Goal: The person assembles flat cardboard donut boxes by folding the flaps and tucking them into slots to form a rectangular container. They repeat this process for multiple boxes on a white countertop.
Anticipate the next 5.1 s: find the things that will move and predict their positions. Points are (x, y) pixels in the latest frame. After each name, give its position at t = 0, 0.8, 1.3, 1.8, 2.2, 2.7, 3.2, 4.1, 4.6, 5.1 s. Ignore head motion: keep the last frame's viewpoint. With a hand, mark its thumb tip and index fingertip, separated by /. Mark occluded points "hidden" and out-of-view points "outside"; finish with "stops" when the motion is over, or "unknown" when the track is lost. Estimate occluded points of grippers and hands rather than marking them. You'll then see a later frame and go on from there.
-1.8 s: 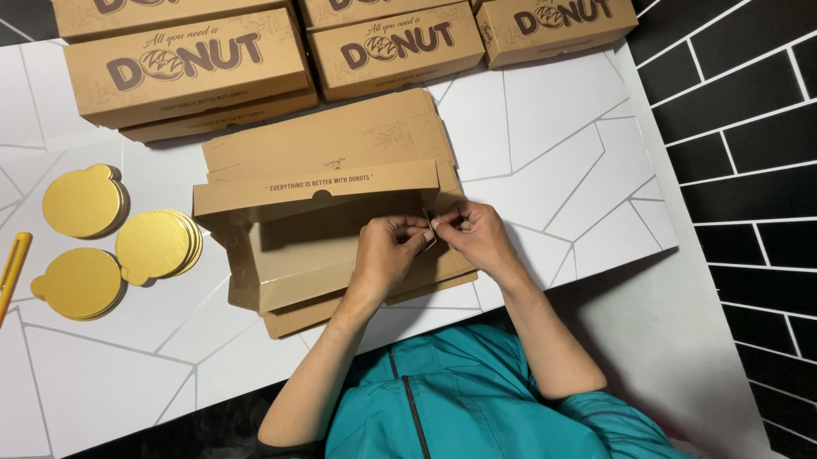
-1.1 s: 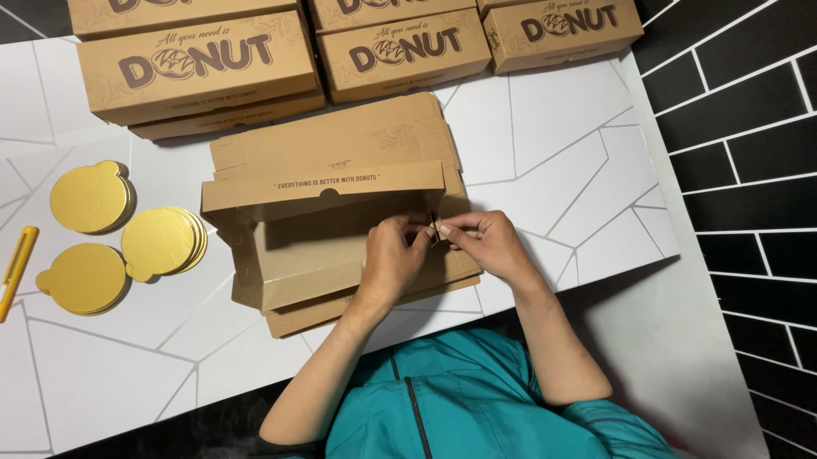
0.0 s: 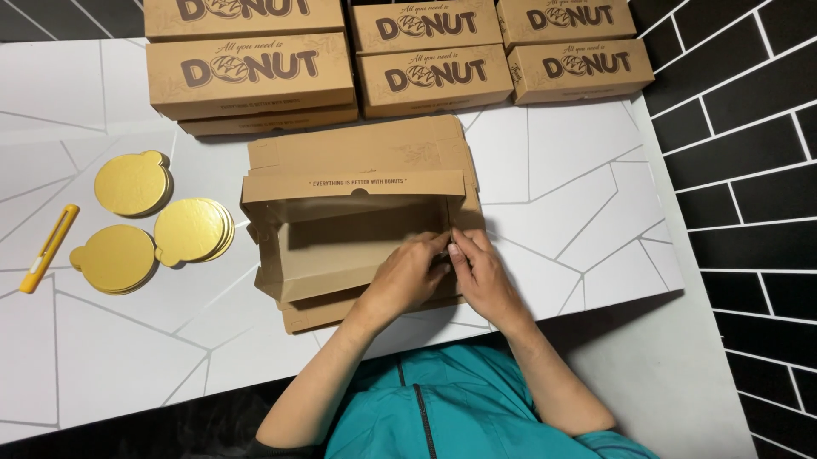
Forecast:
partly folded cardboard donut box: (357, 233) (373, 224) (377, 218) (380, 217) (376, 213) (373, 210) (375, 205) (378, 206) (386, 217) (383, 208)
left hand: (443, 269)/(450, 239) (441, 255)/(447, 231) (289, 233)/(251, 221) (288, 238)/(273, 223) (285, 242)/(273, 214) (282, 246)/(269, 200) (287, 252)/(267, 209) (276, 239)/(275, 227) (285, 233)/(290, 243) (283, 228)/(289, 236)
right hand: (453, 245)/(449, 228) (467, 223)/(464, 222) (467, 212)/(484, 202) (331, 257)/(328, 232) (297, 248)/(296, 226) (304, 243)/(293, 213) (270, 223)/(292, 216) (267, 237)/(301, 237) (316, 249)/(309, 248) (289, 224)/(304, 223)

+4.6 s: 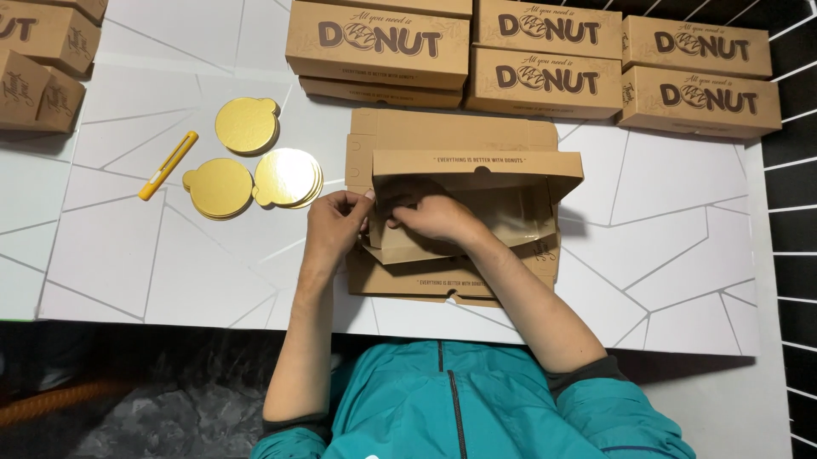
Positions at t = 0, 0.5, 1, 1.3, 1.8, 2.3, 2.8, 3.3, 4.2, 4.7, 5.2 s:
left hand: (374, 197)/(373, 208) (372, 192)/(374, 202) (373, 196)/(372, 204) (378, 197)/(369, 190) (367, 187)/(375, 189) (369, 181)/(373, 191) (376, 191)/(379, 187) (371, 204)/(375, 205) (364, 198)/(370, 202) stops
right hand: (402, 218)/(392, 217) (379, 190)/(388, 193) (379, 178)/(382, 208) (381, 199)/(392, 205) (387, 179)/(393, 193) (380, 173)/(386, 198) (376, 181)/(388, 200) (392, 204)/(386, 192) (384, 201)/(380, 194) (379, 201)/(377, 192) (379, 210)/(377, 197)

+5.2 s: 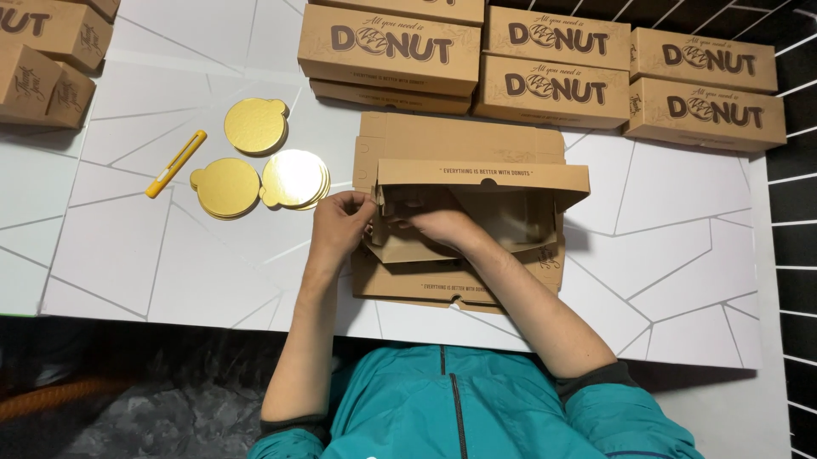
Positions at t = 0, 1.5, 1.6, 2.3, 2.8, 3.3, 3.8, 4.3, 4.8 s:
partly folded cardboard donut box: (479, 207) (473, 216) (473, 222) (473, 223) (472, 222) (472, 224) (480, 219) stops
left hand: (375, 204)/(377, 203) (378, 222)/(377, 200) (372, 226)/(373, 202) (370, 220)/(375, 202) (366, 216)/(375, 197) (368, 217)/(373, 195) (375, 220)/(379, 219) (378, 219)/(378, 226) (372, 216)/(380, 226)
right hand: (385, 213)/(383, 201) (377, 267)/(385, 261) (377, 264)/(389, 259) (379, 261)/(388, 248) (380, 266)/(375, 243) (372, 261)/(381, 258) (376, 232)/(413, 262) (376, 235)/(420, 248) (370, 227)/(386, 221)

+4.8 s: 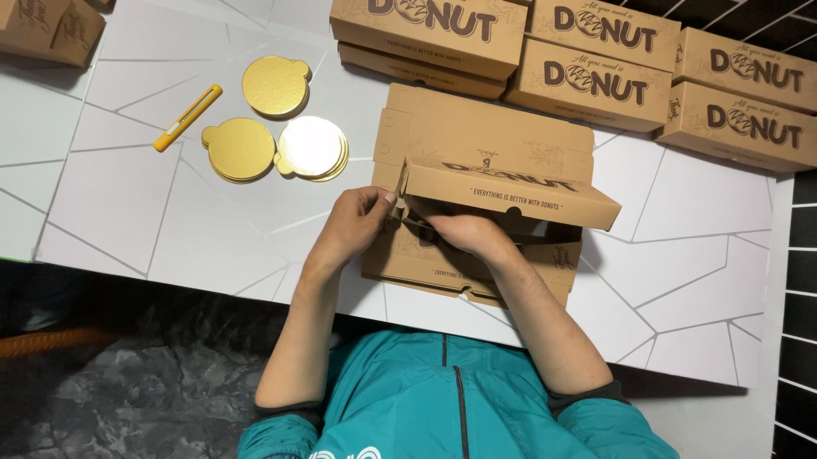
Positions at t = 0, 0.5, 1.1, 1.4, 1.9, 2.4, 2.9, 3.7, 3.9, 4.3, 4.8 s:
left hand: (391, 195)/(396, 206) (397, 206)/(398, 207) (396, 203)/(399, 207) (399, 206)/(400, 207) (399, 204)/(399, 204) (400, 204)/(400, 208) (412, 214)/(403, 207) (404, 205)/(397, 209) (400, 204)/(397, 208) (398, 202)/(400, 203) (395, 200)/(398, 203)
right hand: (393, 207)/(405, 202) (411, 220)/(414, 209) (421, 234)/(426, 223) (405, 215)/(422, 217) (407, 227)/(437, 241) (413, 226)/(438, 241) (407, 218)/(438, 228) (397, 225)/(412, 215) (400, 225)/(412, 213) (402, 225)/(411, 210) (406, 225)/(409, 206)

